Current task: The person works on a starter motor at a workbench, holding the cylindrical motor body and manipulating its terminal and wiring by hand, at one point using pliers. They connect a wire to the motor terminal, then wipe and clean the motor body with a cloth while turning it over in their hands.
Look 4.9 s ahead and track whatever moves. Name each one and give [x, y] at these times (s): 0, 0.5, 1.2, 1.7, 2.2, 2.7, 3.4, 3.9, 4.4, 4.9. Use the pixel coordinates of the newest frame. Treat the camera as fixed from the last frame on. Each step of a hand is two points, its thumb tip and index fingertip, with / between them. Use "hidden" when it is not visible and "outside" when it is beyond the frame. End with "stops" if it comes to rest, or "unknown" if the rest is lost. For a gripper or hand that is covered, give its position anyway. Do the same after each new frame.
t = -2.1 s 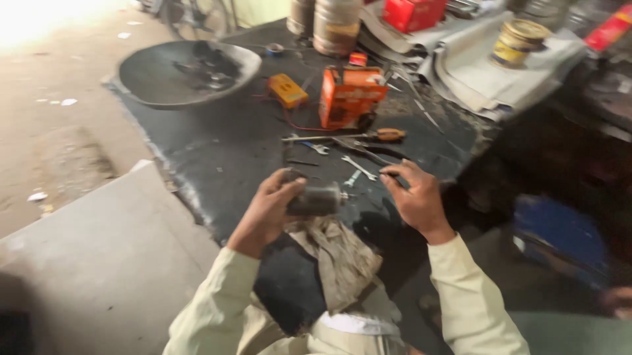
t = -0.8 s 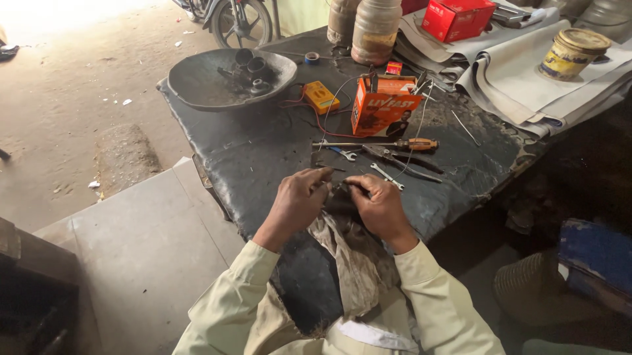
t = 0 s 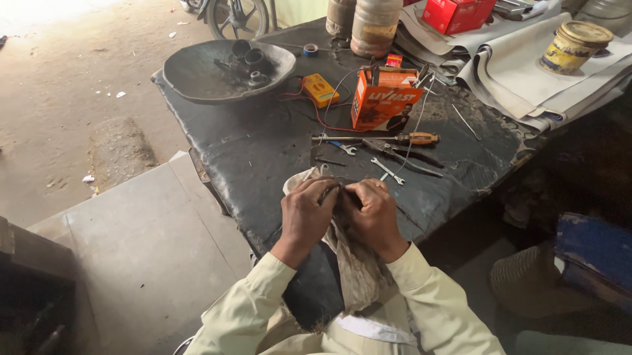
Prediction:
cylindrical metal starter motor: [342, 197] [327, 191] [335, 190] [341, 192] [336, 189] [330, 187] [337, 179] [337, 169] [319, 173] [314, 170]
dirty beige cloth rag: [355, 259] [355, 259] [355, 259] [355, 259] [355, 259] [355, 259] [355, 259] [348, 244] [353, 259] [353, 255]
long grey test wire: [411, 144] [392, 140] [389, 122] [396, 133] [399, 141] [398, 144] [413, 139] stops
thin grey test wire: [328, 105] [317, 109] [314, 107] [317, 108] [320, 106] stops
left hand: [335, 189]/[336, 182] [318, 185]/[323, 172] [325, 182]/[322, 175] [327, 178]/[325, 168] [326, 177]/[324, 170] [321, 179]/[322, 169] [307, 187]/[293, 168] [320, 189]/[327, 189] [310, 177]/[319, 164] [293, 167]/[312, 162]
right hand: [341, 195]/[346, 190] [333, 186]/[328, 178] [327, 161]/[329, 165] [336, 168]/[335, 172] [337, 179]/[333, 172] [335, 182]/[333, 178] [369, 198]/[381, 180] [337, 193]/[349, 164] [360, 212]/[374, 190] [342, 189]/[333, 178]

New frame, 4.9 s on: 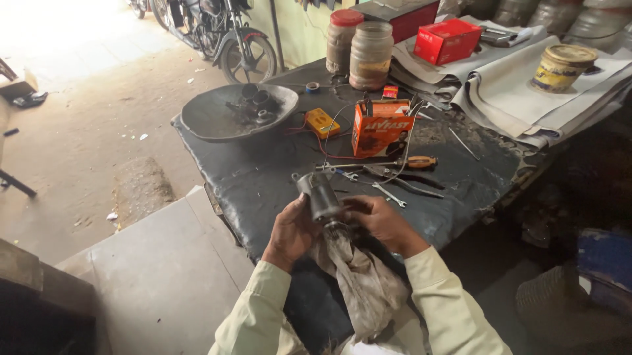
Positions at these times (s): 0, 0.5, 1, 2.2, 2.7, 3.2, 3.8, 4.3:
cylindrical metal starter motor: [321, 196] [307, 186] [307, 186] [304, 188] [310, 192] [306, 187] stops
dirty beige cloth rag: [361, 278] [354, 270] [347, 261] stops
long grey test wire: [406, 158] [392, 155] [384, 161] [383, 156] [393, 166] [381, 162] stops
thin grey test wire: [329, 132] [329, 132] [329, 132] [339, 125] [333, 129] [331, 131] [334, 128] [335, 125]
left hand: [301, 194]/[319, 189] [287, 181]/[309, 175] [284, 182]/[306, 178] [284, 185]/[302, 181] [291, 188]/[308, 186] [285, 181]/[309, 178] [292, 181]/[313, 183] [291, 181]/[312, 181]
right hand: [348, 213]/[339, 203] [392, 190]/[393, 187] [323, 169]/[322, 172] [325, 161]/[329, 158] [319, 167]/[322, 164] [321, 166]/[322, 171] [322, 163]/[323, 164] [322, 162]/[322, 163]

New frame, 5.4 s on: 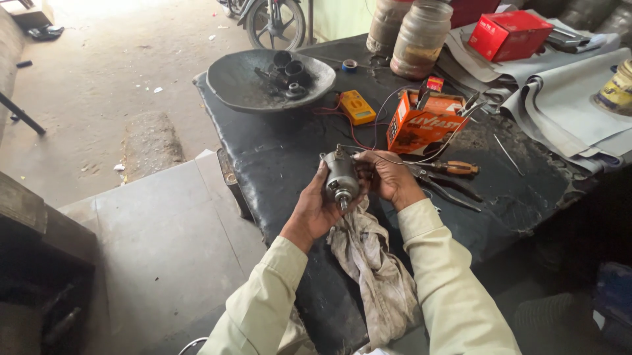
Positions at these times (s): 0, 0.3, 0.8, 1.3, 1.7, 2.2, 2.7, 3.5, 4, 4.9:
cylindrical metal starter motor: [341, 175] [338, 176] [336, 175] [311, 190] [314, 194] [312, 198] [310, 193] [310, 195] [309, 194] [300, 188]
dirty beige cloth rag: [375, 271] [376, 274] [380, 268] [381, 274] [381, 274] [375, 277] [390, 278] [364, 275] [359, 280] [357, 266]
long grey test wire: [434, 156] [435, 155] [435, 158] [429, 174] [410, 156] [434, 156] [469, 155] stops
thin grey test wire: [377, 116] [382, 108] [375, 118] [381, 124] [377, 125] [493, 158] stops
left hand: [321, 164]/[352, 168] [318, 165]/[348, 168] [316, 166]/[339, 170] [290, 187]/[311, 186] [302, 189]/[316, 189] [310, 195]/[317, 187] [292, 186]/[312, 180] [302, 189]/[310, 185] [295, 187]/[309, 186] [285, 187]/[302, 172]
right hand: [359, 155]/[360, 158] [370, 148]/[365, 147] [392, 174]/[393, 169] [368, 191]/[370, 187] [379, 210]/[379, 192] [345, 200]/[349, 194] [377, 235]/[386, 200] [334, 219]/[336, 224] [334, 205]/[340, 203] [334, 212]/[337, 212]

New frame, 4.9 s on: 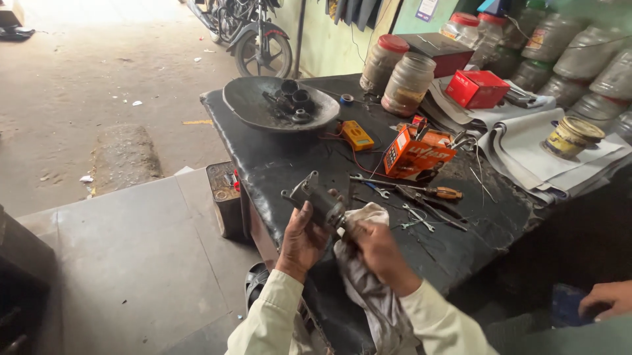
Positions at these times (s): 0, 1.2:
dirty beige cloth rag: [370, 278] [376, 291]

